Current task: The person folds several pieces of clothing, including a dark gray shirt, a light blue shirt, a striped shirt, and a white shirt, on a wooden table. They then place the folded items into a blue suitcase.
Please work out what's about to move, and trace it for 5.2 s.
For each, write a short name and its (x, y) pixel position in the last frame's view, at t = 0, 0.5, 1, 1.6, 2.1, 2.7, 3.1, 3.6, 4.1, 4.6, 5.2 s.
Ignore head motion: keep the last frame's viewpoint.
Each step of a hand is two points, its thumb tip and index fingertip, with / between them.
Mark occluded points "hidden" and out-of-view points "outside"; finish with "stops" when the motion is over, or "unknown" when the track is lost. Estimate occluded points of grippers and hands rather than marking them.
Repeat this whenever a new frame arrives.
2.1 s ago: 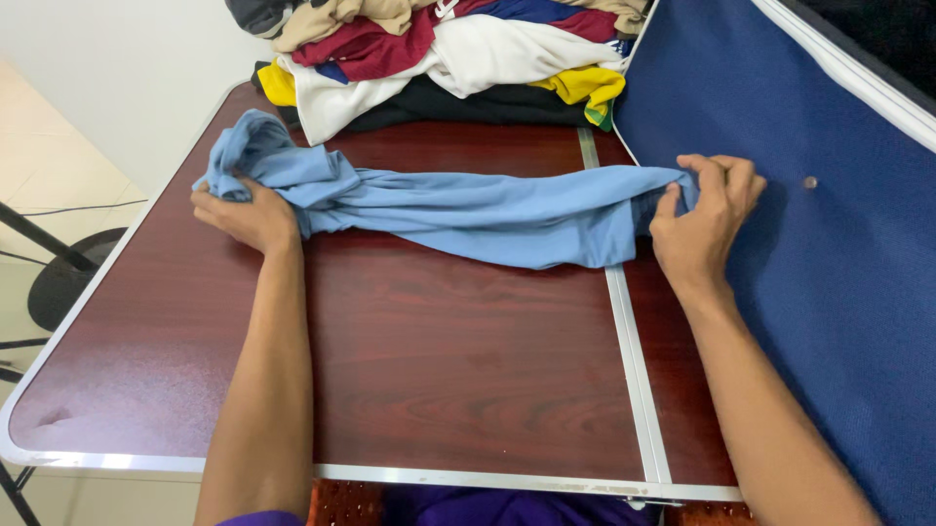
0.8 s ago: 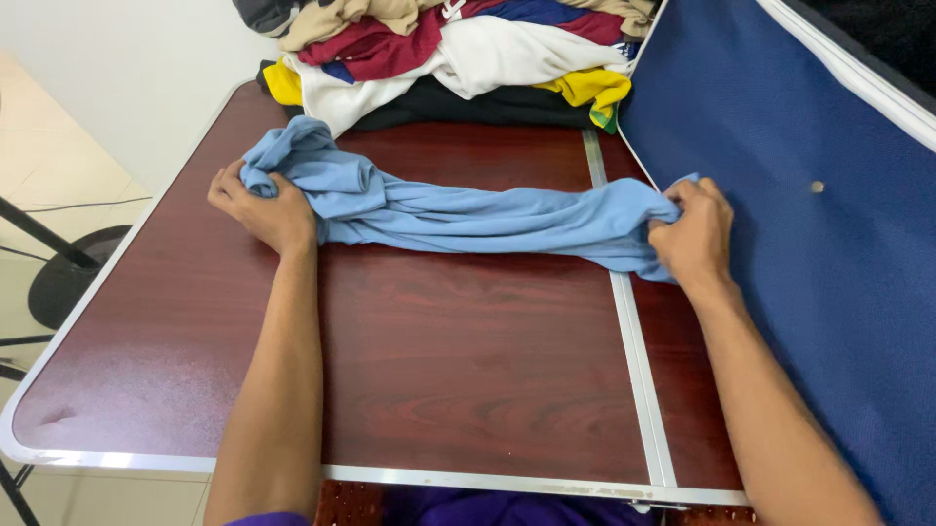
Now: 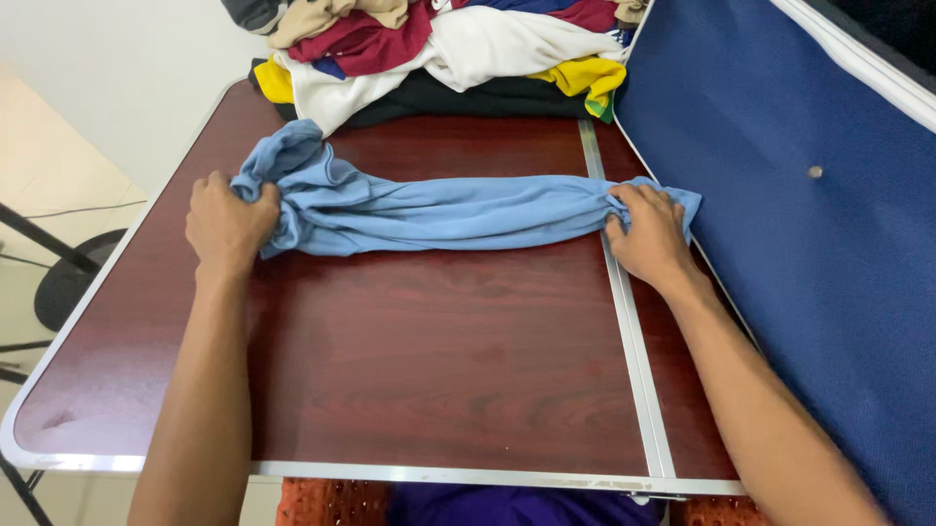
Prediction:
light blue shirt: (453, 213) (453, 211) (446, 219) (446, 218) (449, 222) (441, 239) (438, 242) (442, 226) (442, 235) (447, 232) (431, 222)
left hand: (269, 190)/(227, 181) (293, 275)/(310, 196) (273, 198)/(258, 208) (306, 301)/(328, 241) (253, 175)/(220, 153) (282, 213)/(295, 216) (308, 231)/(301, 214) (314, 224)/(292, 168) (299, 195)/(280, 181) (316, 222)/(318, 170) (301, 189)/(258, 156)
right hand: (607, 222)/(606, 193) (611, 230)/(589, 192) (625, 209)/(615, 177) (617, 225)/(594, 196) (620, 222)/(597, 197) (626, 259)/(637, 198) (608, 258)/(624, 213) (627, 278)/(622, 235) (620, 246)/(630, 221) (618, 265)/(616, 221) (625, 232)/(629, 215)

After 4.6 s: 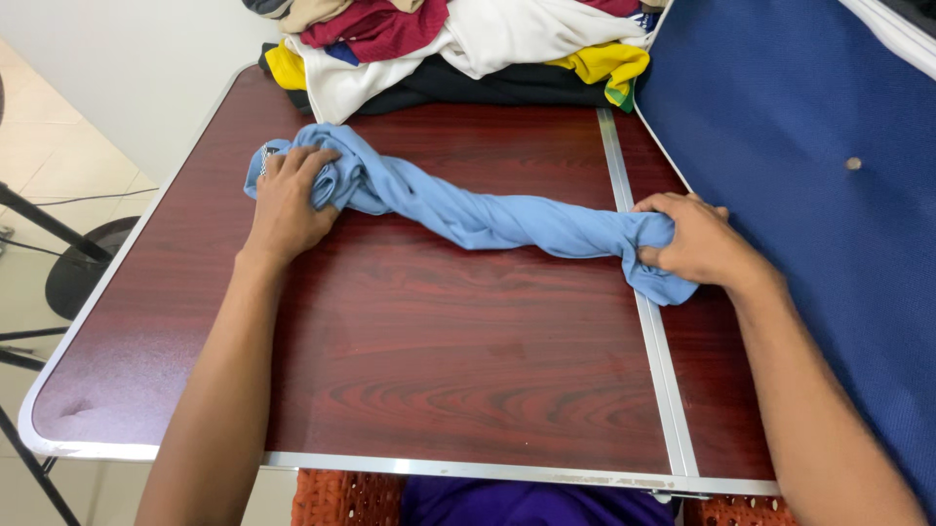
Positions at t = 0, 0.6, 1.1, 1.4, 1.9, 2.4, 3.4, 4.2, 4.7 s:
light blue shirt: (465, 219) (450, 208) (451, 212) (452, 225) (452, 233) (459, 212) (465, 239) (437, 206) (451, 209)
left hand: (333, 205)/(336, 152) (319, 170)/(277, 134) (331, 199)/(306, 133) (288, 187)/(304, 181) (348, 218)/(365, 188) (347, 231)/(340, 160) (322, 230)/(320, 188) (313, 226)/(307, 186) (284, 215)/(289, 181)
right hand: (639, 258)/(638, 213) (647, 224)/(652, 206) (648, 231)/(652, 210) (658, 213)/(654, 187) (631, 228)/(628, 179) (622, 209)/(626, 176) (607, 207)/(599, 178) (470, 134)/(485, 129) (558, 184)/(573, 128)

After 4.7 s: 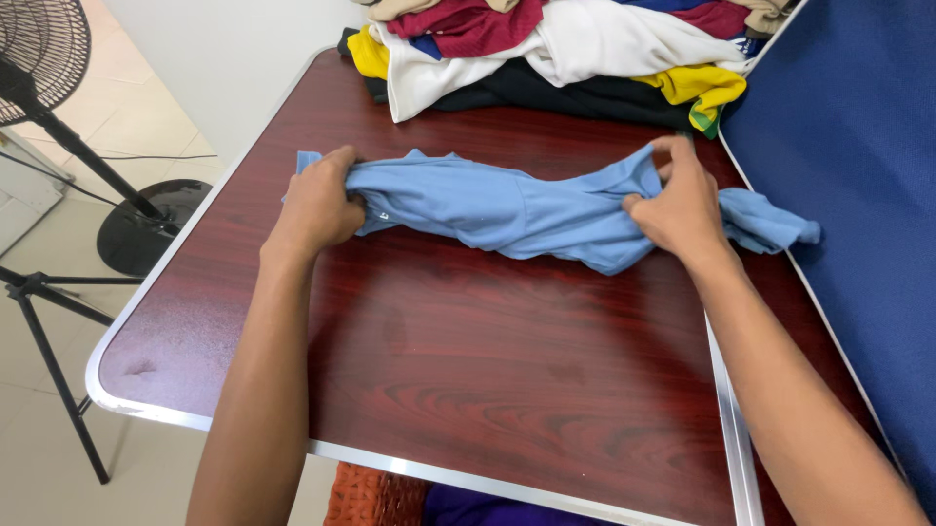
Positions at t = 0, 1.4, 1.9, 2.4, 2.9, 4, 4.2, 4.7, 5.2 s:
light blue shirt: (519, 212) (523, 204) (526, 217) (533, 226) (522, 230) (536, 208) (543, 211) (525, 211) (533, 164)
left hand: (353, 201)/(362, 168) (368, 233)/(369, 178) (380, 233)/(378, 186) (363, 189)/(355, 185) (396, 231)/(407, 186) (439, 227)/(466, 175) (439, 215)/(463, 174) (422, 170)/(422, 161) (452, 108)/(429, 112)
right hand: (632, 197)/(655, 141) (548, 99)/(559, 93) (638, 170)/(633, 159) (588, 265)/(579, 202) (596, 266)/(578, 206) (662, 239)/(646, 219) (710, 281)/(689, 242) (690, 217)/(698, 185) (670, 170)/(688, 148)

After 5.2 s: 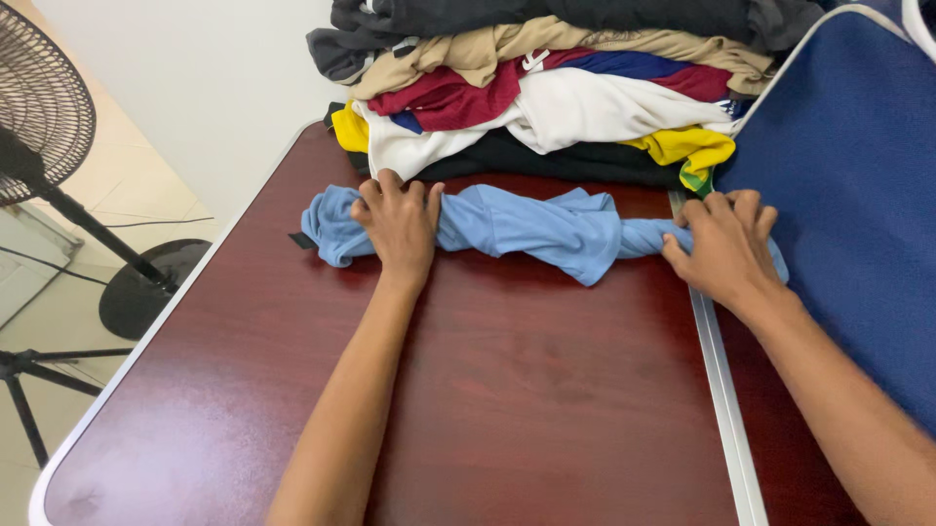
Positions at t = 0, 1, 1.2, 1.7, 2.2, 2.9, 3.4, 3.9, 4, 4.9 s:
light blue shirt: (526, 229) (526, 201) (526, 209) (529, 211) (511, 205) (516, 186) stops
left hand: (439, 186)/(416, 191) (436, 156)/(415, 167) (428, 174)/(411, 175) (451, 182)/(372, 142) (417, 208)/(371, 160) outside unknown
right hand: (667, 241)/(685, 218) (649, 178)/(667, 165) (604, 191)/(664, 165) (570, 221)/(648, 172) (600, 224)/(658, 165) outside unknown

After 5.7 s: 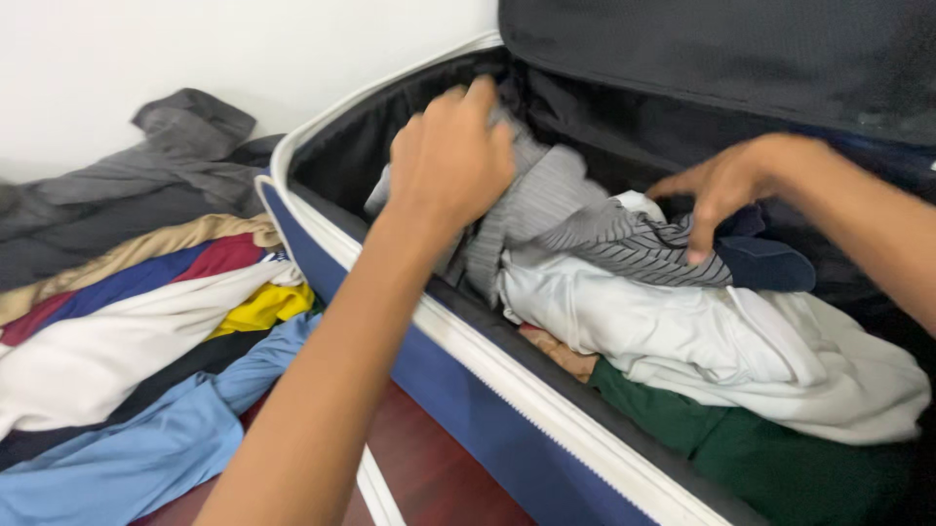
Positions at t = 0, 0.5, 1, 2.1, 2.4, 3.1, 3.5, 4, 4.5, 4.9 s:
gray striped shirt with navy collar: (548, 212) (534, 135) (282, 255) outside outside outside outside outside outside outside
left hand: (500, 129)/(487, 104) (364, 187)/(370, 160) (106, 334)/(125, 296) outside outside outside outside outside outside outside
right hand: (700, 253)/(657, 199) (697, 78)/(720, 45) (551, 176)/(582, 131) outside/(118, 427) outside/(194, 460) (282, 495)/(190, 499) (305, 421)/(316, 384) (325, 513)/(302, 421) (346, 445)/(323, 403) outside/(172, 500)

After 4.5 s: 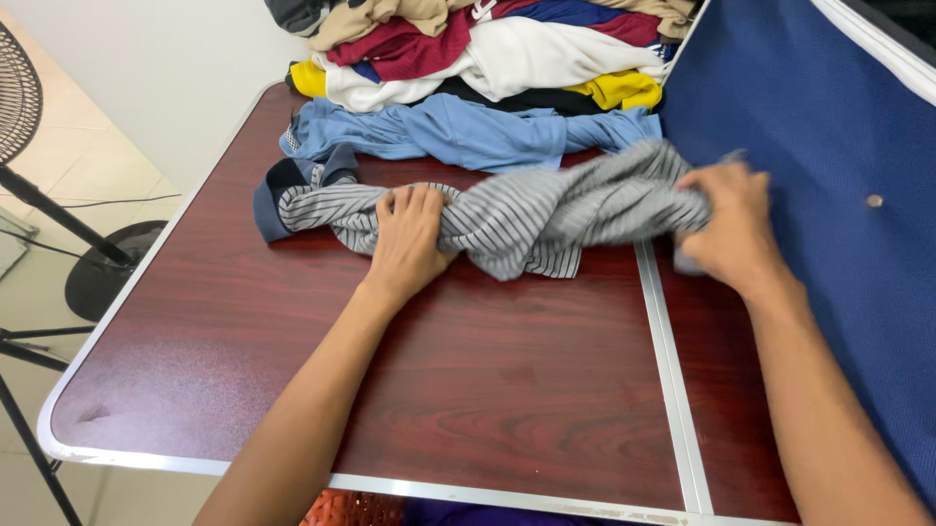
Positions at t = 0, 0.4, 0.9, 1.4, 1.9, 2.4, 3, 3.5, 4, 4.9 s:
gray striped shirt with navy collar: (505, 219) (513, 234) (513, 259) (516, 252) (511, 255) (504, 231) (501, 224) (502, 226) (510, 239) (503, 216)
left hand: (456, 251)/(448, 197) (467, 264)/(461, 219) (460, 276)/(456, 221) (473, 269)/(459, 225) (410, 268)/(409, 192) (388, 241)/(391, 207) (391, 234)/(389, 198) (405, 244)/(403, 210) (396, 242)/(406, 215) (416, 237)/(398, 172)
right hand: (675, 243)/(680, 199) (563, 273)/(580, 184) (549, 263)/(563, 227) (583, 281)/(564, 229) (671, 261)/(646, 217) (669, 248)/(691, 218) (665, 235)/(650, 218) (579, 229)/(583, 187) (509, 199)/(505, 183) (567, 266)/(559, 263)

